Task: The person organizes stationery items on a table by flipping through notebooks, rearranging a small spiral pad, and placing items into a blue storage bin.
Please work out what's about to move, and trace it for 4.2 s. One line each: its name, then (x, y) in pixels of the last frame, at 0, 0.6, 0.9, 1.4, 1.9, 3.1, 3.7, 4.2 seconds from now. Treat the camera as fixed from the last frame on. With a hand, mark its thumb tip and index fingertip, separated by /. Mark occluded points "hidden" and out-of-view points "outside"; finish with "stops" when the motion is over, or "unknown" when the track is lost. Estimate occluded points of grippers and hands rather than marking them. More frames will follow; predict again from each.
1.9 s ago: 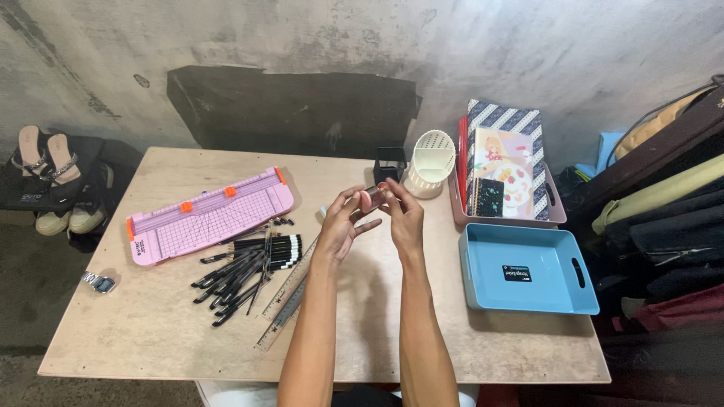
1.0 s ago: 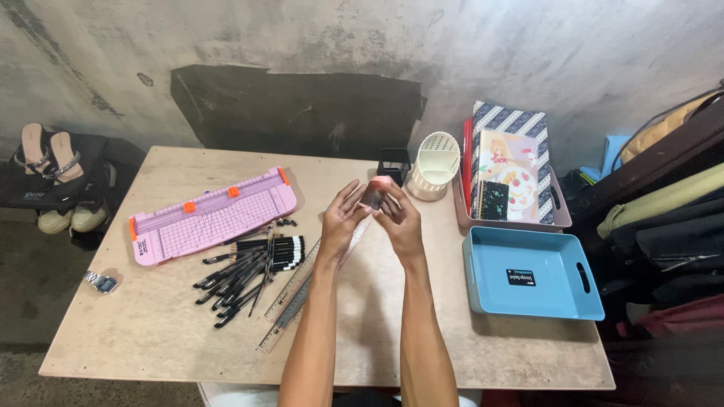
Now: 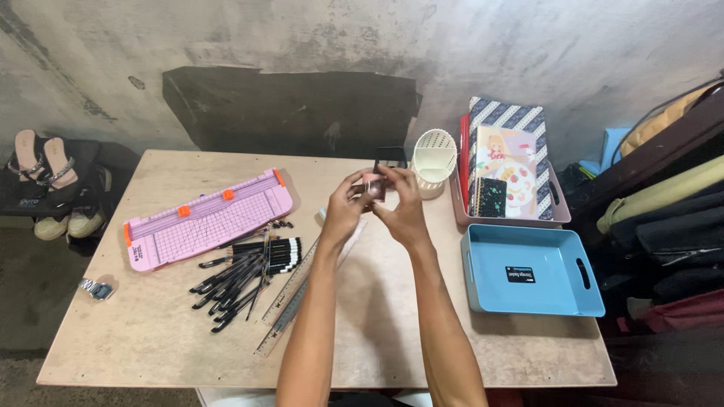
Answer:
pink-capped pencil sharpener: (374, 188) (386, 189) (459, 205) (592, 265) (579, 282) (574, 296) stops
blue-capped pencil sharpener: (322, 214) (322, 214) (322, 214) (322, 214) (322, 214) (322, 214) (338, 217) (342, 196)
left hand: (375, 191)/(369, 171) (375, 191)/(373, 170) (447, 208)/(446, 188) (582, 280)/(583, 257) (567, 294)/(571, 276) (405, 197)/(404, 180) (331, 226)/(325, 203) (350, 207)/(336, 188)
right hand: (374, 205)/(381, 168) (381, 207)/(394, 170) (462, 218)/(468, 197) (593, 276)/(595, 269) (599, 305)/(583, 290) (418, 207)/(412, 200) (342, 230)/(344, 202) (358, 207)/(374, 171)

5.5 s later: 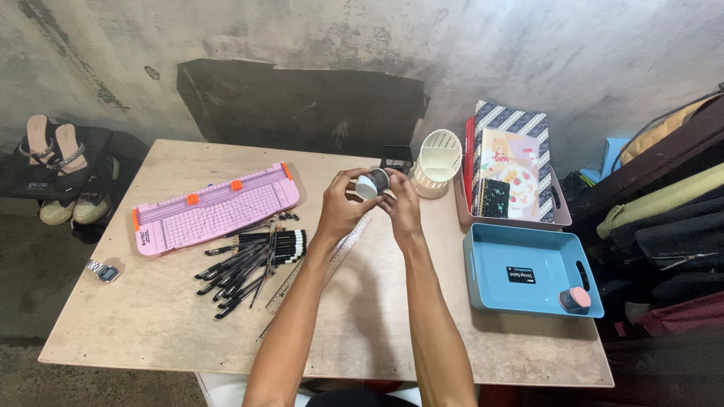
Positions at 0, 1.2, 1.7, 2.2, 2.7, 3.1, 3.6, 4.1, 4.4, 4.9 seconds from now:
blue-capped pencil sharpener: (371, 183) (383, 186) (372, 184) (386, 188) (387, 186) (428, 199) (548, 231) (572, 280) (556, 289) (553, 288)
left hand: (381, 200)/(367, 167) (383, 194)/(378, 173) (360, 175)/(361, 183) (387, 198)/(380, 175) (387, 193)/(383, 172) (435, 207)/(437, 193) (530, 233)/(534, 223) (558, 292)/(565, 270) (540, 302)/(552, 280) (540, 302)/(546, 280)
right hand: (394, 177)/(386, 170) (401, 177)/(385, 179) (383, 188)/(383, 175) (385, 188)/(386, 175) (403, 186)/(394, 175) (437, 189)/(443, 190) (553, 234)/(554, 218) (576, 281)/(578, 273) (583, 301)/(567, 290) (582, 304)/(565, 290)

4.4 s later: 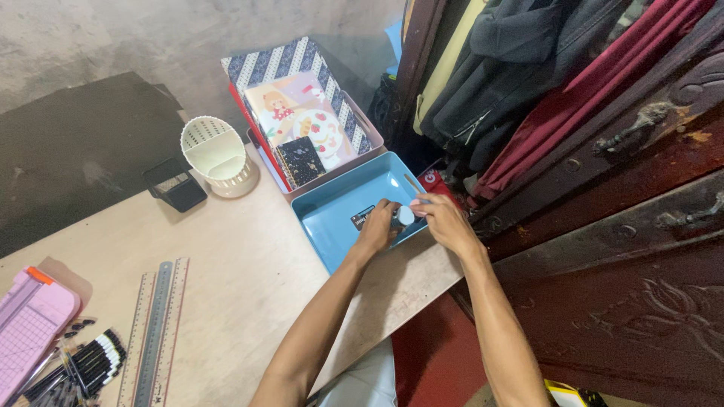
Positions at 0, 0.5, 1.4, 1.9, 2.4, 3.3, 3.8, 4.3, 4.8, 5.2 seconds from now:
blue-capped pencil sharpener: (403, 216) (402, 216) (387, 237) stops
clear plastic ruler: (136, 343) (136, 343) (136, 343) (144, 328) (152, 315) (124, 261) (54, 289) outside outside (85, 299)
left hand: (401, 232)/(400, 206) (402, 231)/(397, 208) (167, 253)/(152, 237) (145, 340)/(136, 334) (138, 341)/(135, 335) (82, 335)/(64, 325) outside outside outside outside
right hand: (428, 212)/(414, 209) (429, 215)/(412, 210) (196, 243)/(187, 240) (152, 316)/(133, 311) (156, 311)/(154, 273) (178, 197)/(177, 186) (58, 279)/(48, 273) outside (36, 304)/(34, 309) (116, 260)/(127, 250)

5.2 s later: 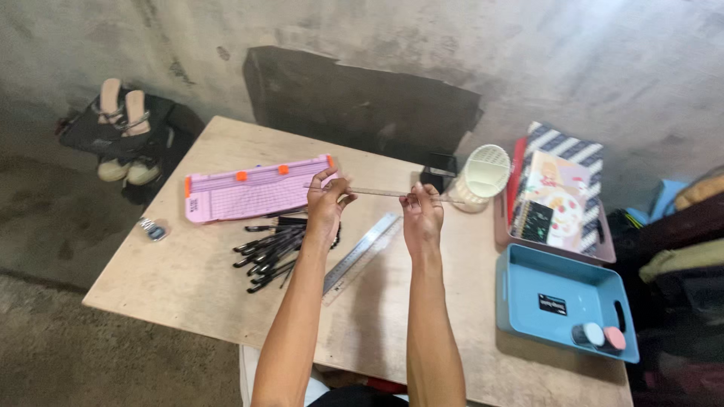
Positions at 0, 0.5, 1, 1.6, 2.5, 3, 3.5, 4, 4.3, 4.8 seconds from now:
clear plastic ruler: (382, 194) (420, 194) (419, 191) (405, 196) (424, 202) (423, 197) (510, 219) (641, 267) (606, 283) (575, 277)
left hand: (343, 177)/(336, 167) (401, 187)/(384, 172) (349, 169)/(385, 177) (391, 196)/(371, 178) (407, 202)/(385, 178) (348, 172)/(390, 183) (454, 205)/(454, 195) (530, 247)/(537, 244) (515, 237)/(521, 233) (512, 244)/(519, 239)
right hand: (418, 188)/(424, 187) (429, 190)/(442, 185) (472, 198)/(437, 191) (425, 199)/(442, 191) (428, 202)/(443, 192) (482, 205)/(447, 199) (566, 227)/(561, 220) (618, 272)/(624, 266) (598, 289)/(602, 285) (566, 280)/(568, 278)

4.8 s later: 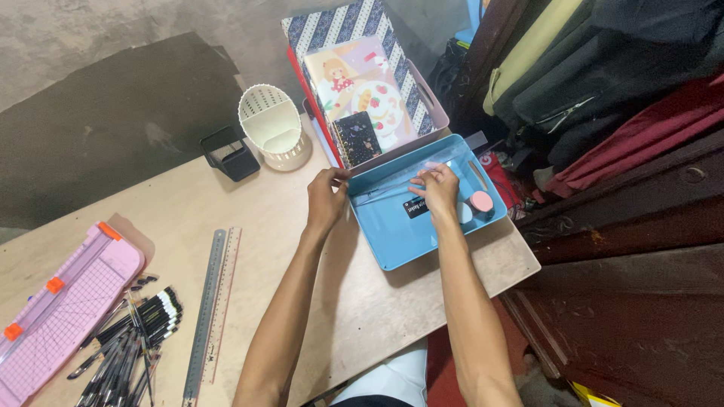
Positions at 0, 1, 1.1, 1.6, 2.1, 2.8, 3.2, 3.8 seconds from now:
clear plastic ruler: (419, 173) (413, 169) (407, 185) stops
clear plastic ruler: (223, 304) (223, 304) (223, 304) (223, 304) (217, 302) (247, 256) (261, 230) (208, 223)
left hand: (345, 183)/(349, 173) (358, 202)/(357, 189) (337, 197)/(335, 187) (206, 266)/(196, 247) (216, 280)/(208, 268) (216, 264)/(218, 247) (231, 230)/(228, 224) (180, 244)/(162, 226)
right hand: (423, 171)/(425, 166) (422, 164)/(443, 163) (410, 155)/(431, 152) (253, 216)/(251, 198) (246, 259)/(249, 225) (283, 200)/(280, 171) (308, 172)/(313, 141) (294, 172)/(315, 141)

